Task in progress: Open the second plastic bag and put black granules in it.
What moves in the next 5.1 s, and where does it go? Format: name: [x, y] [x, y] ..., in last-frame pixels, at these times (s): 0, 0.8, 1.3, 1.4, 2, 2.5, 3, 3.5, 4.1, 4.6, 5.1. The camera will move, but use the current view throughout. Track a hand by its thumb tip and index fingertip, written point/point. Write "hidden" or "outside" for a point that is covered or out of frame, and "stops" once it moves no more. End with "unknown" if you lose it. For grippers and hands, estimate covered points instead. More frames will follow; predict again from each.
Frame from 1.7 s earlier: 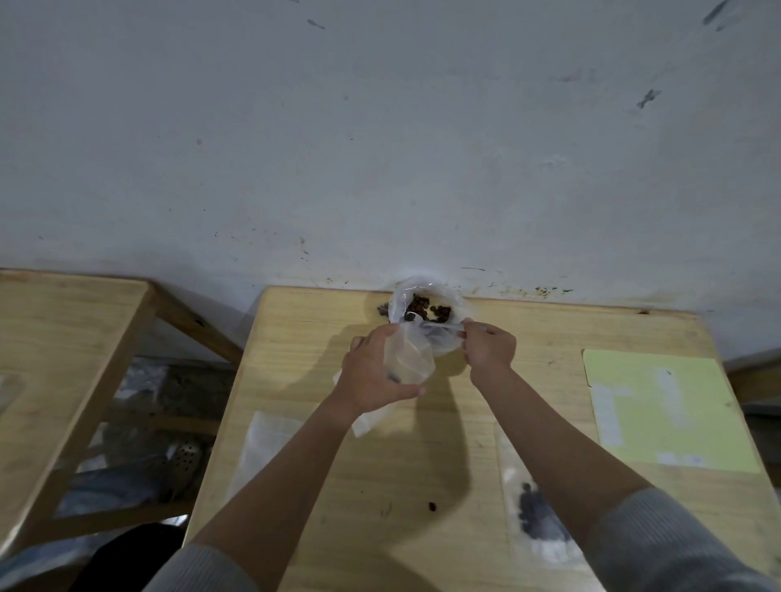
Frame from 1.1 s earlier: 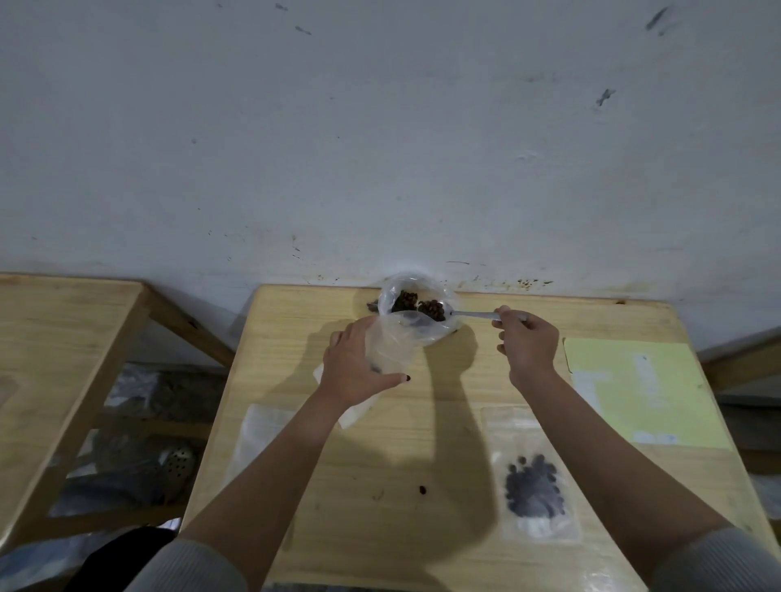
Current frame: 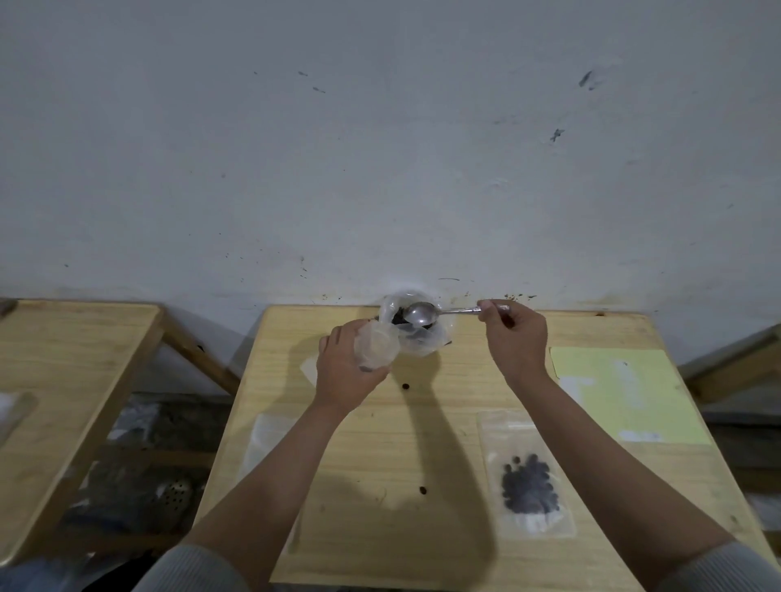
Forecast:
metal spoon: [454, 311] [436, 326] stops
translucent zip bag: [367, 353] [366, 362] [376, 385] [378, 387] [381, 382] [377, 379] [378, 384] [378, 384] [384, 382] [468, 449] [520, 477]
left hand: [396, 367]/[368, 324] [393, 365]/[349, 319] [398, 373]/[359, 332] [375, 363]/[356, 334] [356, 347]/[357, 354] [352, 340]/[354, 348] [370, 351]/[369, 347] [377, 354]/[378, 344] [372, 364]/[374, 357] [441, 429]/[437, 425] [505, 497]/[493, 450]
right hand: [485, 300]/[477, 309] [458, 323]/[470, 329] [412, 355]/[406, 356] [416, 352]/[408, 355] [415, 345]/[414, 357] [408, 350]/[410, 360] [406, 352]/[404, 360] [394, 350]/[394, 347] [414, 348]/[406, 347] [489, 424]/[500, 403] [533, 465]/[545, 434]

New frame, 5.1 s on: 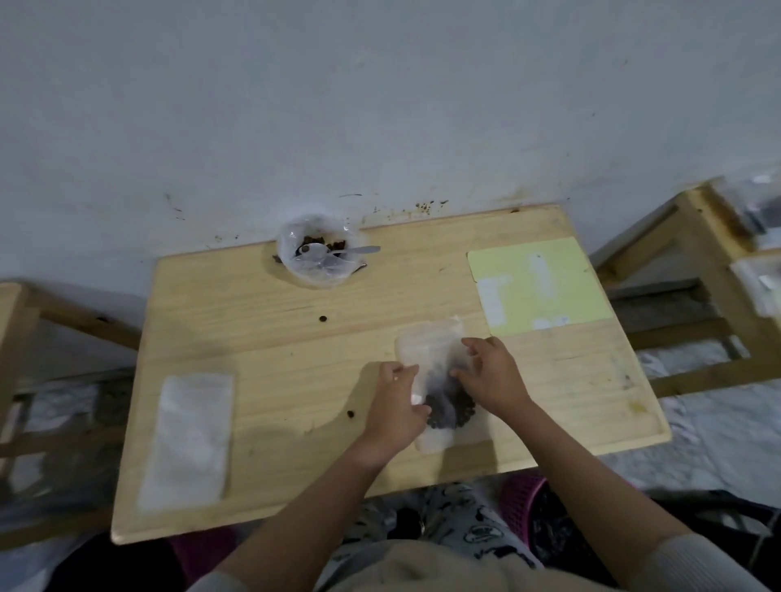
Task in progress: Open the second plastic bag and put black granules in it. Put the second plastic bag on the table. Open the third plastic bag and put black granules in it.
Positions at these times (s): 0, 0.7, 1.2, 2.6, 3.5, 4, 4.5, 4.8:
translucent zip bag: [189, 441] [189, 441] [190, 438] [197, 401] [303, 299] [301, 302] [294, 304] [287, 298]
left hand: [428, 403]/[416, 363] [346, 379]/[335, 354] [201, 429]/[173, 401] [191, 362]/[182, 331] [312, 286]/[305, 285] [311, 288]/[312, 294] [305, 301]/[304, 293] [299, 294]/[297, 289]
right hand: [453, 369]/[464, 338] [373, 348]/[374, 332] [218, 400]/[230, 386] [243, 341]/[248, 342] [317, 306]/[326, 292] [313, 313]/[318, 306] [312, 311]/[315, 315] [303, 309]/[313, 315]

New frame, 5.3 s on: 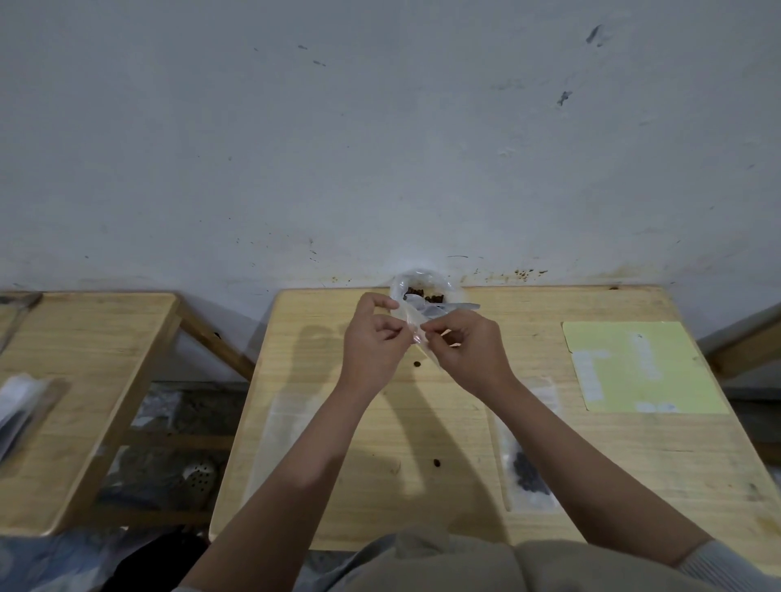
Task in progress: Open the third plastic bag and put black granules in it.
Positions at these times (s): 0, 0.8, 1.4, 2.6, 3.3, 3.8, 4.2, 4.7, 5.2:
metal spoon: [444, 305] [444, 305] [444, 305] [444, 305] [441, 299] [454, 279] [462, 287] [466, 294] [462, 299]
translucent zip bag: [415, 327] [413, 321] [409, 322] [390, 345] [390, 341] [395, 337] [395, 338] [403, 340] [402, 342]
left hand: [414, 331]/[400, 309] [410, 325]/[411, 315] [444, 360]/[411, 279] [418, 365]/[382, 313] [418, 346]/[397, 301] [424, 342]/[400, 302] stops
right hand: [429, 334]/[422, 331] [421, 328]/[409, 319] [423, 320]/[414, 304] [393, 331]/[407, 321] [460, 301]/[462, 302] [467, 280]/[464, 279] [483, 273]/[479, 268] [484, 278]/[482, 274] [482, 297]/[480, 295]

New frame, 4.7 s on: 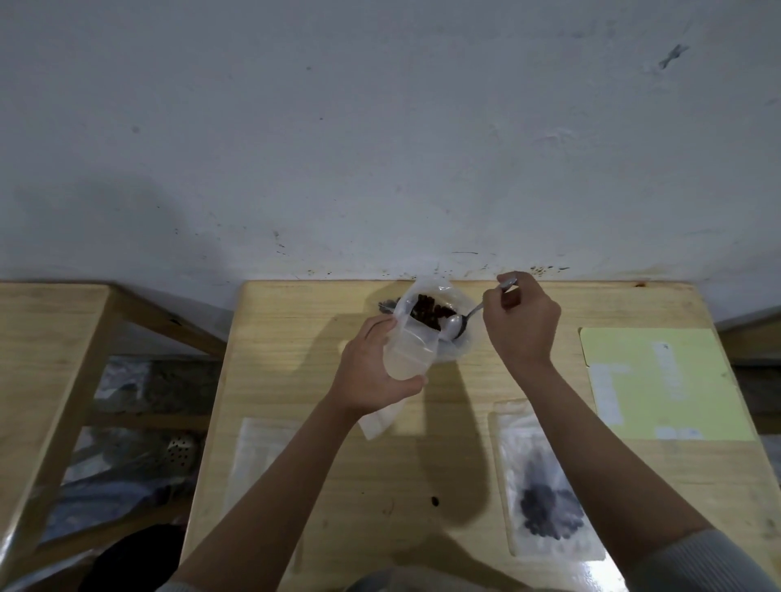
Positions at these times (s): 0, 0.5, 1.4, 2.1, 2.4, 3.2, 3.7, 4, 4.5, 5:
metal spoon: [476, 308] [468, 306] [488, 304] [482, 299] [451, 295] [457, 310] [473, 316] [454, 311] [466, 301] [471, 316]
translucent zip bag: [398, 369] [397, 368] [391, 358] [380, 363] [383, 359] [379, 360] [375, 356] [377, 357] [389, 361] [398, 367]
left hand: [430, 379]/[398, 321] [427, 374]/[393, 317] [426, 372]/[389, 313] [415, 373]/[381, 317] [417, 373]/[383, 312] [415, 369]/[380, 312] [413, 368]/[376, 316] [414, 365]/[377, 311] [421, 378]/[393, 321] [428, 379]/[401, 321]
right hand: [500, 290]/[498, 285] [493, 306]/[491, 305] [531, 305]/[527, 298] [512, 295]/[510, 288] [474, 299]/[473, 296] [486, 311]/[482, 306] [508, 315]/[507, 307] [489, 301]/[485, 296] [484, 310]/[478, 301] [502, 310]/[491, 309]

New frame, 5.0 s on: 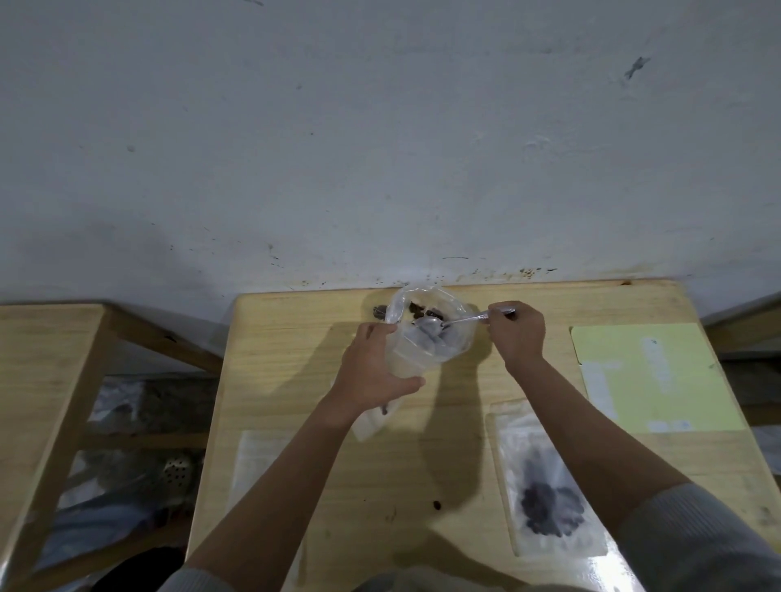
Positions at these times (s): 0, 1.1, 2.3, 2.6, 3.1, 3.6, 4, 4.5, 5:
metal spoon: [464, 319] [458, 314] [443, 348] stops
translucent zip bag: [395, 372] [381, 366] [360, 425] [370, 428] [367, 422] [364, 422] [374, 421] [368, 432] [373, 453]
left hand: [425, 382]/[396, 327] [419, 381]/[379, 323] [393, 414]/[331, 358] [388, 413]/[339, 344] [324, 373]/[327, 388] [324, 371]/[325, 384] [360, 393]/[354, 404] [354, 393]/[355, 390] [361, 400]/[357, 400]
right hand: [494, 312]/[483, 311] [501, 310]/[496, 307] [417, 384]/[415, 378] [407, 377]/[400, 380] [415, 366]/[408, 384] [399, 382]/[398, 398] [411, 379]/[405, 385] [378, 395]/[375, 393] [412, 395]/[395, 396]

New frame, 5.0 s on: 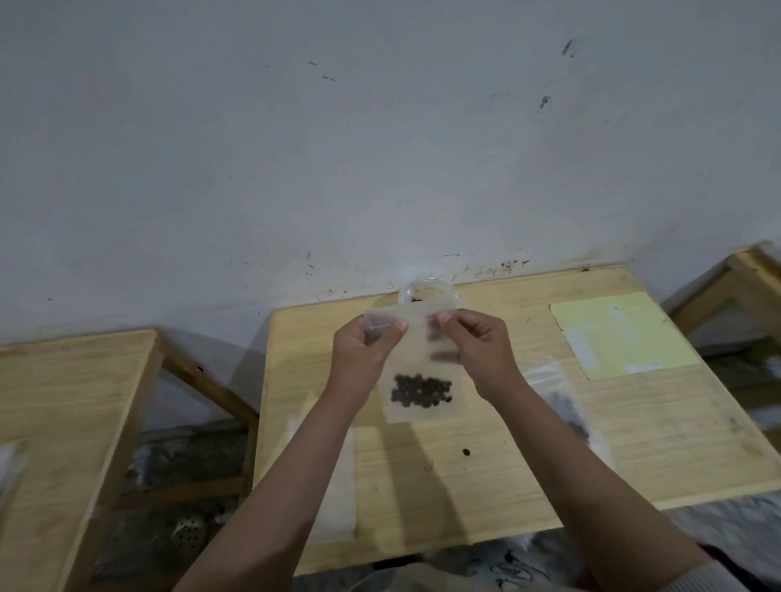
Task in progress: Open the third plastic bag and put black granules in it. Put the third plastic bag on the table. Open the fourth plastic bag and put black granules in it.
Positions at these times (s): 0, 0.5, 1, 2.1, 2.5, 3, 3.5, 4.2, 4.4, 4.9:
translucent zip bag: [417, 363] [491, 376] [552, 419] [553, 412] stops
translucent zip bag: [322, 478] [322, 478] [322, 478] [322, 478] [320, 473] [313, 466] [362, 406] [442, 333] [431, 327] [434, 313]
left hand: [404, 323]/[402, 321] [469, 362]/[469, 358] [545, 439]/[519, 393] [376, 441]/[361, 428] [312, 464]/[290, 441] [294, 449]/[285, 434] [337, 377]/[336, 359] [433, 320]/[432, 318] [437, 326]/[439, 319] [435, 320]/[440, 317]
right hand: [441, 314]/[429, 316] [523, 357]/[533, 332] [565, 421]/[564, 393] [416, 415]/[409, 400] [344, 437]/[348, 428] [336, 424]/[347, 411] [387, 356]/[387, 361] [447, 328]/[454, 334] [451, 329]/[456, 322] [457, 320]/[456, 318]

